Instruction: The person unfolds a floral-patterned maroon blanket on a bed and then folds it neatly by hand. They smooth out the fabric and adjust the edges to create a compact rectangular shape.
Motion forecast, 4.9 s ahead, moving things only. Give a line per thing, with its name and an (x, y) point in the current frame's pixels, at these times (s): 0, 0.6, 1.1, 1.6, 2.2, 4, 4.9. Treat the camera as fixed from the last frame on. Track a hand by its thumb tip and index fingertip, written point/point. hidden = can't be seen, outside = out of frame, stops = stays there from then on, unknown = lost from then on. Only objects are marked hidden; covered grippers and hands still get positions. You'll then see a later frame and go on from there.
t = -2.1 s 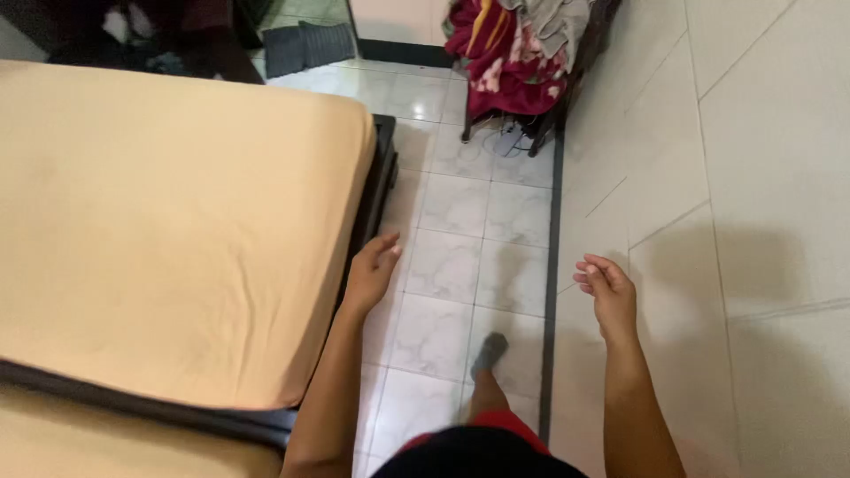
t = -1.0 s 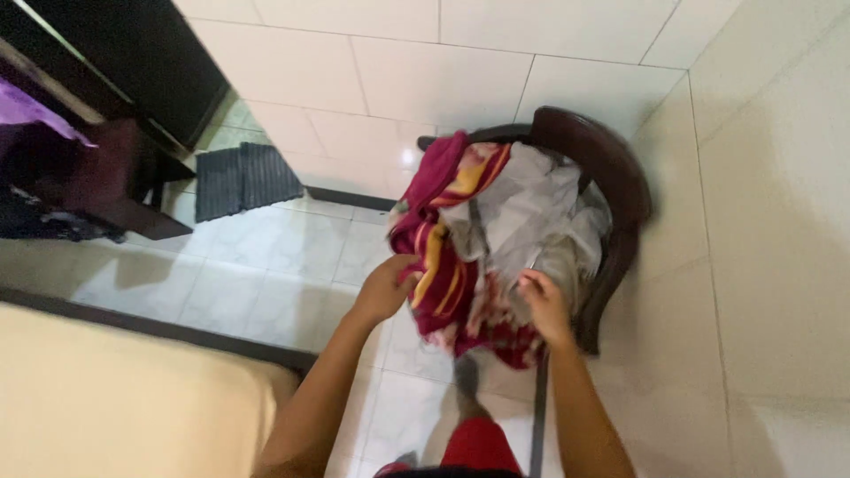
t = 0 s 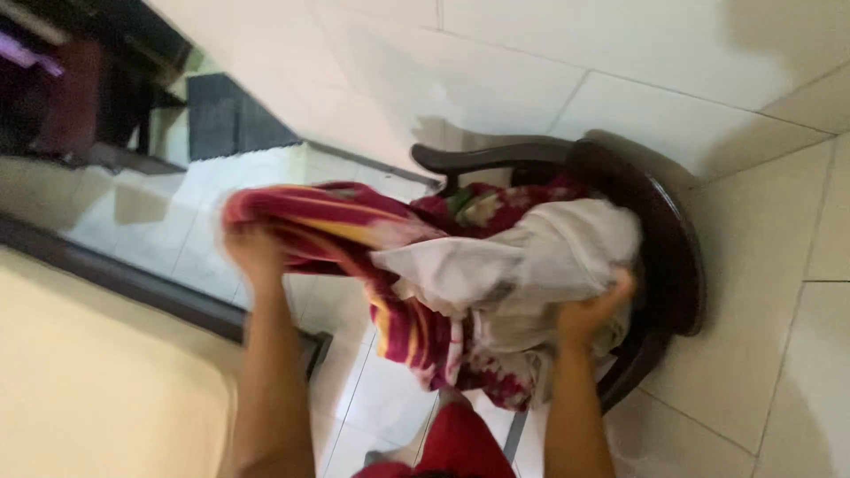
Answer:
maroon floral blanket: (392, 252) (249, 345) (177, 383) (169, 461) (223, 442) (45, 412) (62, 442)
light gray cloth: (531, 272) (478, 264) stops
left hand: (267, 222)/(234, 210) outside outside outside (264, 456)/(250, 444) outside outside
right hand: (579, 272)/(615, 263) (402, 385)/(375, 316) (265, 382)/(267, 357) outside (299, 386)/(288, 355) (99, 340)/(52, 319) outside

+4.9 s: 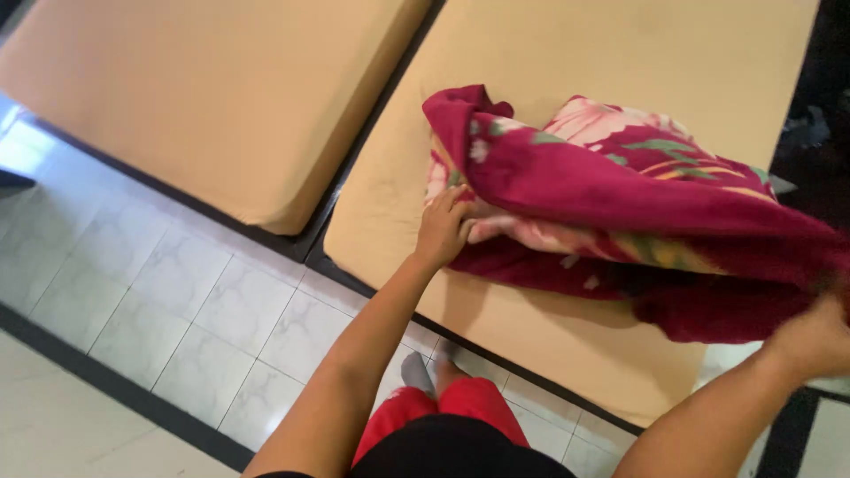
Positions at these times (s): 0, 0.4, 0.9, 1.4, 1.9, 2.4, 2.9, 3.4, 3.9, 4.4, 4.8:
maroon floral blanket: (624, 212) (600, 212) (568, 196) (586, 194) (528, 240) (462, 199) outside outside outside outside outside
left hand: (474, 222)/(473, 210) (431, 224)/(437, 210) (398, 200)/(398, 171) (396, 206)/(404, 171) (454, 205)/(430, 140) (391, 169)/(394, 172) outside outside outside outside outside
right hand: (826, 298)/outside (491, 205)/(502, 182) (432, 181)/(474, 137) (452, 171)/(474, 158) (366, 390)/(402, 390) (299, 362)/(319, 354) outside outside outside outside outside

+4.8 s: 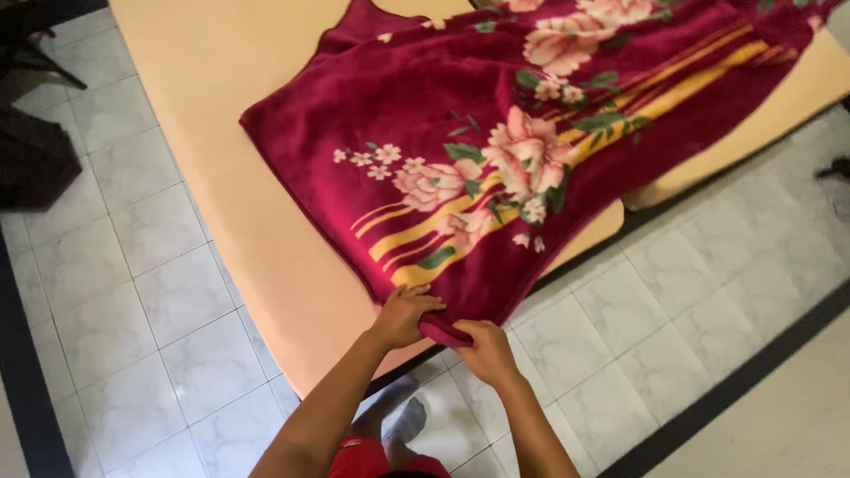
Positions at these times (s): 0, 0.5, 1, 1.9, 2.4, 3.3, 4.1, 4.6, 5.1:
maroon floral blanket: (511, 133) (494, 151) (489, 133) (477, 156) (469, 181) (511, 125) (503, 139) (500, 143) (500, 147)
left hand: (431, 333)/(441, 306) (415, 356)/(420, 345) (319, 299)/(333, 268) (271, 275)/(303, 268) (307, 379)/(314, 378) (328, 203)/(351, 199) (378, 139)/(390, 139) (360, 91)/(361, 85) (350, 68)/(371, 54)
right hand: (455, 347)/(449, 327) (437, 376)/(439, 342) (305, 294)/(301, 276) (396, 449)/(394, 420) outside (317, 422)/(324, 403) (389, 193)/(388, 178) (344, 82)/(394, 60) (329, 68)/(339, 40)

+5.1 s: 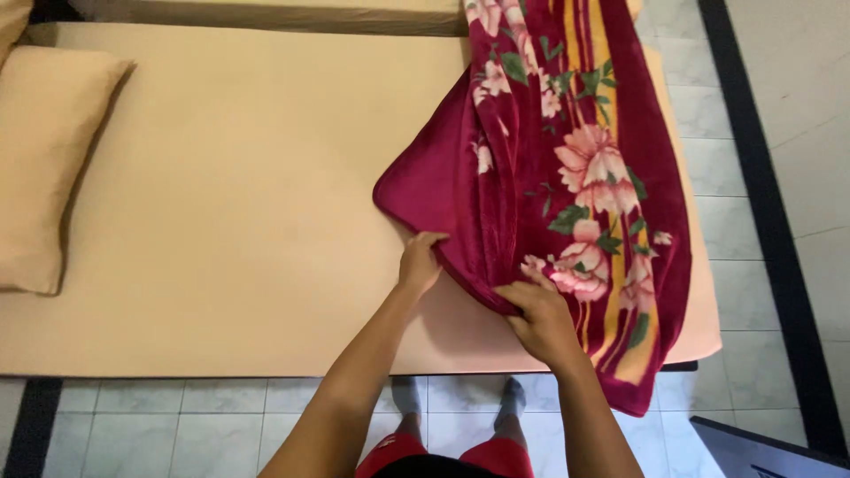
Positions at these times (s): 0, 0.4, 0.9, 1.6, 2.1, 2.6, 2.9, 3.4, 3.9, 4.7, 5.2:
maroon floral blanket: (558, 179) (543, 181) (518, 191) (537, 213) (427, 246) (445, 232) (447, 130) stops
left hand: (440, 264)/(445, 238) (369, 232)/(370, 214) (393, 321)/(377, 280) (360, 319)/(371, 291) (119, 287)/(103, 300) (170, 365)/(181, 350) (303, 367)/(318, 349) outside/(561, 466) (696, 387)/(693, 365) outside outside
right hand: (506, 315)/(496, 290) (484, 316)/(504, 267) (418, 301)/(407, 275) (484, 347)/(476, 324) (330, 353)/(297, 322) (286, 381)/(296, 352) (372, 416)/(393, 391) outside outside/(803, 465) outside outside

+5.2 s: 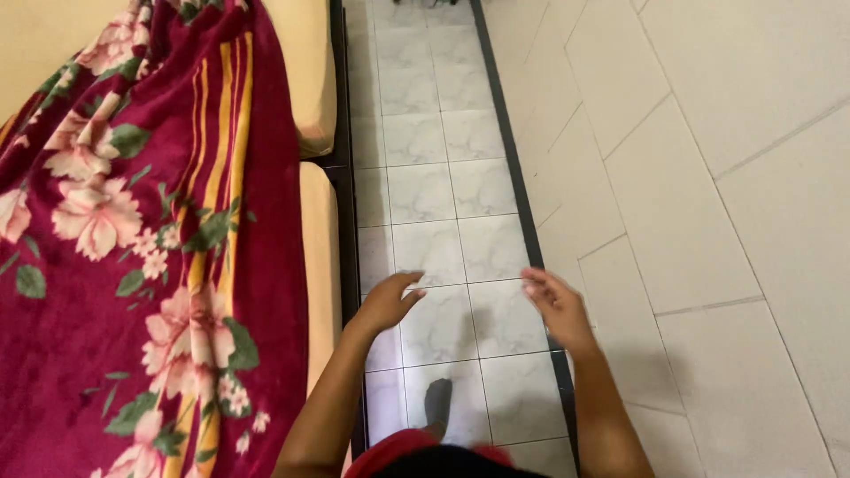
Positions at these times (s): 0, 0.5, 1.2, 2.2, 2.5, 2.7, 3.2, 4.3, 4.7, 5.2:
maroon floral blanket: (139, 246) (139, 246) (139, 246) (139, 246) (139, 246) (139, 246) (139, 246) outside outside outside
left hand: (421, 293)/(420, 275) (415, 133)/(410, 127) outside outside outside outside outside outside outside outside
right hand: (527, 292)/(523, 272) (485, 101)/(480, 93) outside outside outside outside outside outside outside outside

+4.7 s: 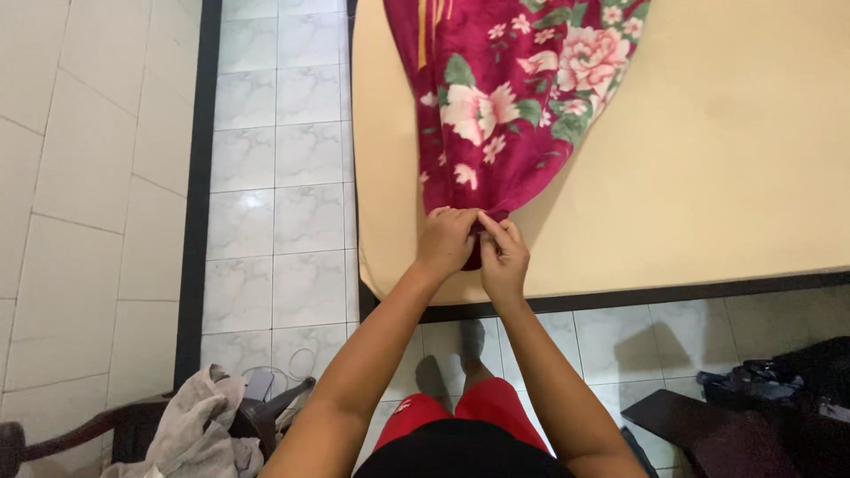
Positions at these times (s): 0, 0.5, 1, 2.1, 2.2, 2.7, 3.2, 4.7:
maroon floral blanket: (511, 93) (549, 45) (570, 53) (748, 99) (786, 99) (648, 128) (706, 117) (591, 105)
left hand: (471, 235)/(481, 217) (495, 217)/(498, 200) (445, 213)/(458, 192) (631, 266)/(627, 263) (640, 269)/(634, 268) (605, 261)/(609, 260) (639, 241)/(641, 236) (425, 232)/(409, 231)
right hand: (483, 235)/(480, 212) (553, 160)/(552, 164) (696, 127)/(679, 126) outside outside (723, 284)/(717, 274) (649, 239)/(637, 206) (526, 252)/(515, 239)

